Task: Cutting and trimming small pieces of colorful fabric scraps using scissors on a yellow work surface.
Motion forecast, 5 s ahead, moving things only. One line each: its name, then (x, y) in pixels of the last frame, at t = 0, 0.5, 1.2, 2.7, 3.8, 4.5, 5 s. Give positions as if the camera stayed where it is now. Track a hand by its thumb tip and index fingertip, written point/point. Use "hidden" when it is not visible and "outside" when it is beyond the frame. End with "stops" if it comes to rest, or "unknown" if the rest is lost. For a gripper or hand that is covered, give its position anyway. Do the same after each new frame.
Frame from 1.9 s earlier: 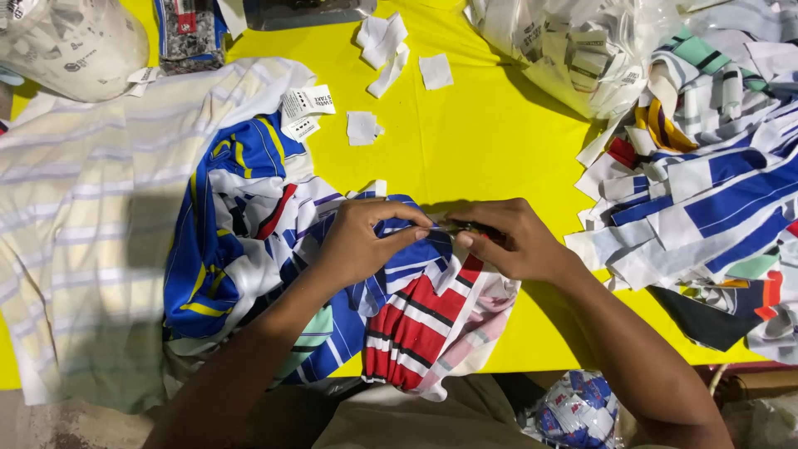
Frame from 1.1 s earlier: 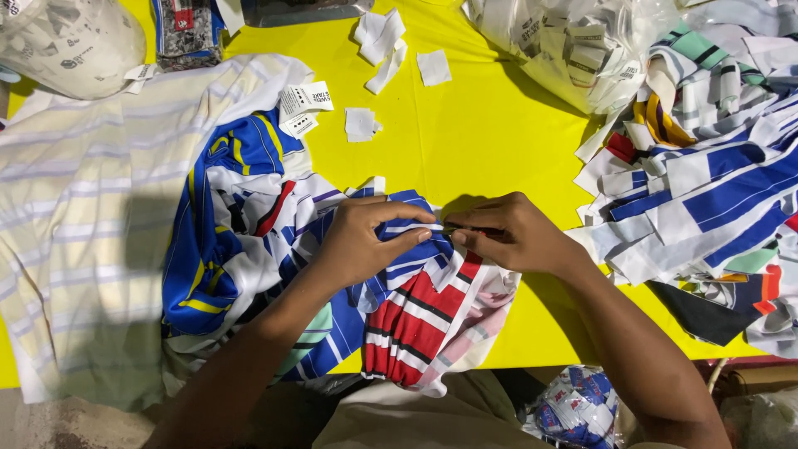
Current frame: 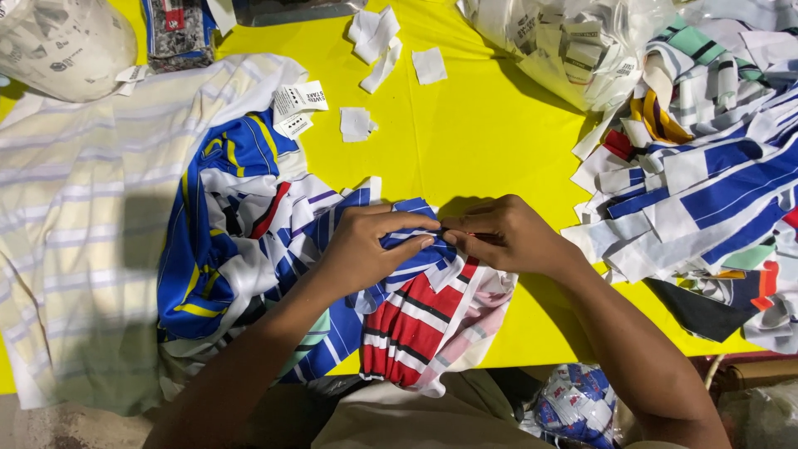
left hand: (431, 235)/(438, 222) (432, 234)/(441, 221) (434, 234)/(444, 219) (430, 240)/(444, 220) (428, 243)/(442, 221) (434, 244)/(450, 221) (438, 245)/(455, 219)

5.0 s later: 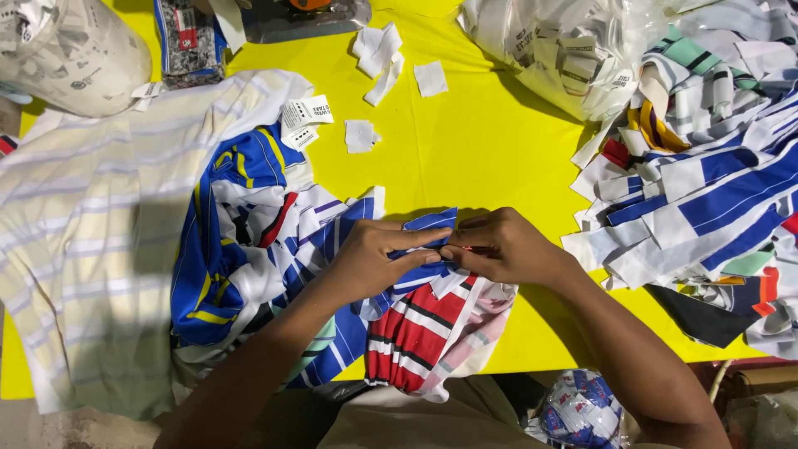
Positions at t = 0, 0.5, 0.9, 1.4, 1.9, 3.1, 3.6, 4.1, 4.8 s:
blue fabric with white stripes: (411, 271) (411, 272) (408, 270) (398, 263) (397, 251) (404, 234) stops
red and black thread snips: (470, 249) (470, 251) (470, 248) (474, 234) (476, 169) (475, 182) (475, 183) (479, 181) (474, 199)
left hand: (440, 253)/(457, 228) (441, 255)/(458, 226) (438, 251)/(455, 220) (416, 236)/(449, 195) (427, 199)/(444, 146) (412, 187)/(443, 179) (428, 211)/(438, 205) (428, 209)/(437, 193) (431, 208)/(437, 193)
right hand: (444, 253)/(434, 251) (440, 253)/(436, 253) (444, 250)/(434, 250) (457, 245)/(441, 232) (469, 181)/(454, 178) (451, 195)/(449, 193) (453, 195)/(448, 189) (457, 192)/(448, 183) (474, 196)/(444, 186)

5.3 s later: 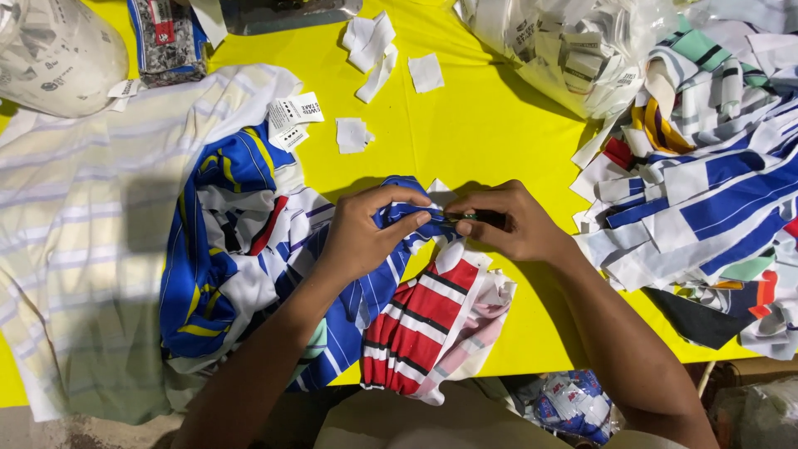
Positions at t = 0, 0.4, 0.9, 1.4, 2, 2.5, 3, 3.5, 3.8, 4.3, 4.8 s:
left hand: (427, 213)/(430, 198) (425, 210)/(430, 195) (425, 215)/(433, 195) (429, 219)/(437, 197) (430, 216)/(438, 195) (431, 218)/(442, 197) (431, 218)/(442, 198) (431, 216)/(442, 196) (432, 219)/(443, 197) (435, 223)/(445, 201) (438, 225)/(449, 201)
right hand: (457, 222)/(438, 216) (449, 215)/(429, 206) (444, 215)/(424, 205) (444, 214)/(425, 210) (447, 216)/(426, 206) (447, 217)/(426, 206) (448, 218)/(426, 207) (447, 219)/(425, 206) (447, 220)/(427, 209) stops

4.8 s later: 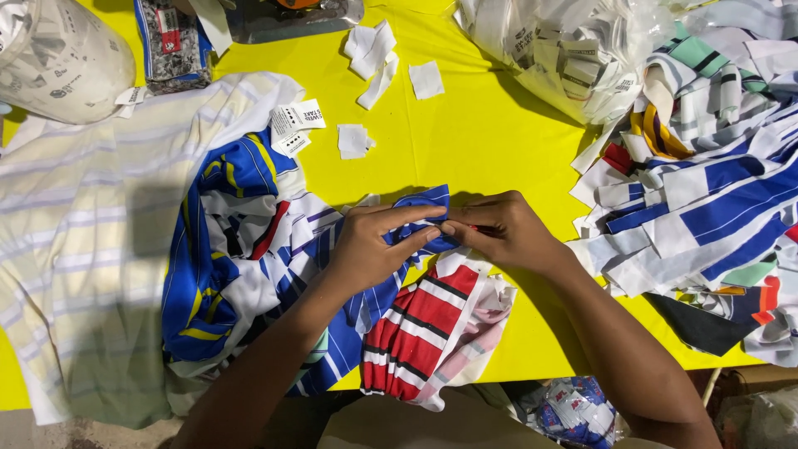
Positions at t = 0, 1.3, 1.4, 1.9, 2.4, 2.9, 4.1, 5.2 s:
right hand: (446, 228)/(426, 218) (444, 229)/(429, 223) (444, 228)/(430, 225) (446, 231)/(429, 224) (446, 230)/(429, 223) (444, 233)/(429, 230) stops

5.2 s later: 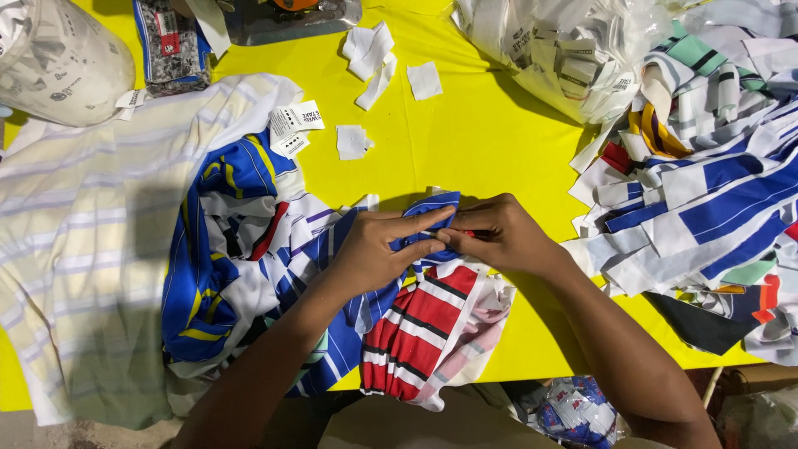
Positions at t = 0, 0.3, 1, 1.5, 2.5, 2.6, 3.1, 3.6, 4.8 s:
blue fabric with white stripes: (399, 263) (399, 264) (398, 253) (397, 253) (389, 242) (395, 244) (402, 256) (403, 259) (395, 254)
red and black thread snips: (466, 233) (466, 231) (466, 224) (466, 224) (482, 208) (484, 204) (484, 199) (479, 204) (488, 204)
left hand: (438, 244)/(452, 209) (436, 243)/(448, 205) (419, 219)/(439, 192) (427, 223)/(430, 214) (400, 217)/(395, 211) (403, 221)/(392, 221) (411, 230)/(430, 231) (416, 237)/(437, 240) (425, 229)/(427, 217)
right hand: (438, 235)/(428, 235) (442, 231)/(432, 233) (450, 228)/(429, 209) (451, 233)/(431, 213) (454, 231)/(452, 231) (454, 226)/(454, 228) (458, 218)/(457, 222) (453, 221)/(449, 223) (474, 211)/(451, 187)

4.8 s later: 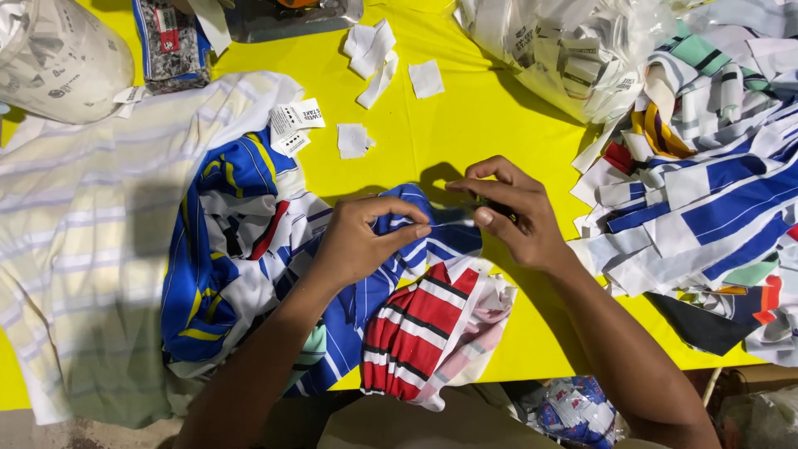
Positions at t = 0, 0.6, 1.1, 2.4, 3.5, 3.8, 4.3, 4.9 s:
red and black thread snips: (490, 203) (468, 224) stops
left hand: (427, 228)/(429, 217) (424, 221)/(430, 201) (429, 223)/(435, 205) (432, 229)/(438, 208) (432, 227)/(442, 207) stops
right hand: (476, 210)/(453, 186) (454, 235)/(437, 218) (452, 229)/(435, 217) (448, 229)/(429, 219) stops

